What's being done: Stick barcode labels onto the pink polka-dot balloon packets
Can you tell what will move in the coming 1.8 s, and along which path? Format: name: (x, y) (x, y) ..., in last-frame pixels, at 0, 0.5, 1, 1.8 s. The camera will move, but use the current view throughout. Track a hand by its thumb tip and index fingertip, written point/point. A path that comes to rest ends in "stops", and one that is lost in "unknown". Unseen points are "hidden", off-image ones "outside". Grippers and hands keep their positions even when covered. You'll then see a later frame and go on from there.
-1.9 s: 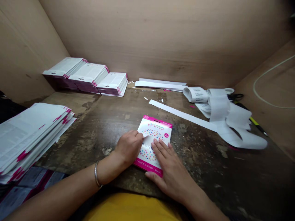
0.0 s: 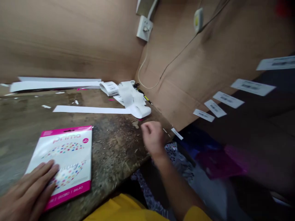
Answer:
bundle of pink polka-dot balloon packets: hidden hidden (64, 164) (56, 171)
white paper strip: (64, 160) (64, 160) (64, 160) (32, 174)
white barcode label: (177, 133) (176, 133) (166, 122) (25, 175)
right hand: (142, 127)/(141, 130) (177, 131)/(179, 133) (170, 122)/(171, 122) (57, 159)/(64, 161)

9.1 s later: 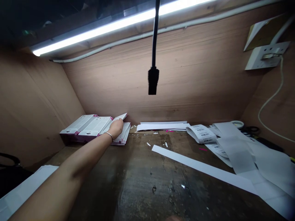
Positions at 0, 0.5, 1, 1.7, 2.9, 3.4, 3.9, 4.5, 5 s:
bundle of pink polka-dot balloon packets: (119, 120) (161, 220) (154, 215) outside outside outside outside outside outside
white paper strip: (199, 166) (199, 166) (199, 166) (199, 166) (182, 158) (171, 219) outside outside outside
left hand: (125, 125)/(123, 122) (144, 206)/(150, 207) (116, 214)/(115, 159) outside (132, 218)/(134, 211) (120, 201)/(132, 207) (125, 211)/(131, 207) (127, 215)/(130, 209) (126, 216)/(130, 207)

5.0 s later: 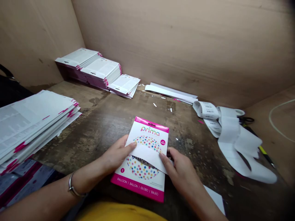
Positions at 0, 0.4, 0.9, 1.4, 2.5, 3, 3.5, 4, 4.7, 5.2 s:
bundle of pink polka-dot balloon packets: (145, 157) (144, 158) (147, 152) (149, 154) (160, 156) (154, 155) (155, 157) (153, 154) (152, 152) (154, 152)
white paper strip: (158, 159) (161, 158) (166, 152) (150, 153) (161, 149) (154, 149) (154, 151) (150, 148) (141, 145) (149, 147)
right hand: (162, 153)/(163, 157) (167, 150)/(172, 155) (145, 171)/(145, 151) (165, 156)/(163, 146) (173, 157)/(166, 148) (162, 155)/(160, 148) (163, 155)/(159, 152) (150, 174)/(151, 153) (136, 169)/(140, 147) (136, 170)/(140, 146)

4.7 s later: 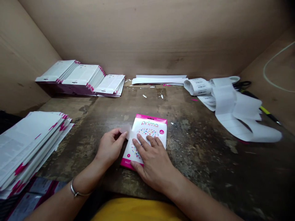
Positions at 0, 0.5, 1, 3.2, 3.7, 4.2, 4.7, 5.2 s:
white paper strip: (136, 139) (145, 139) (144, 139) (150, 140) (150, 140) (150, 140) (146, 144) (147, 143)
white barcode label: hidden hidden hidden hidden hidden (178, 149) (147, 136) (147, 138)
left hand: (128, 132)/(128, 135) (136, 138)/(137, 138) (136, 138)/(136, 140) unknown
right hand: (132, 162)/(134, 140) (132, 163)/(133, 140) (135, 168)/(138, 142) unknown

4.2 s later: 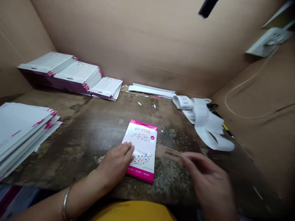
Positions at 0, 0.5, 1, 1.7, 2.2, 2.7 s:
white barcode label: (169, 153) (141, 141) (140, 143) (143, 139) (139, 144) (140, 144)
right hand: (175, 155)/(174, 156) (146, 140)/(149, 144) (144, 143)/(146, 146) (146, 139)/(150, 144) (143, 142)/(145, 146) (143, 143)/(145, 147)

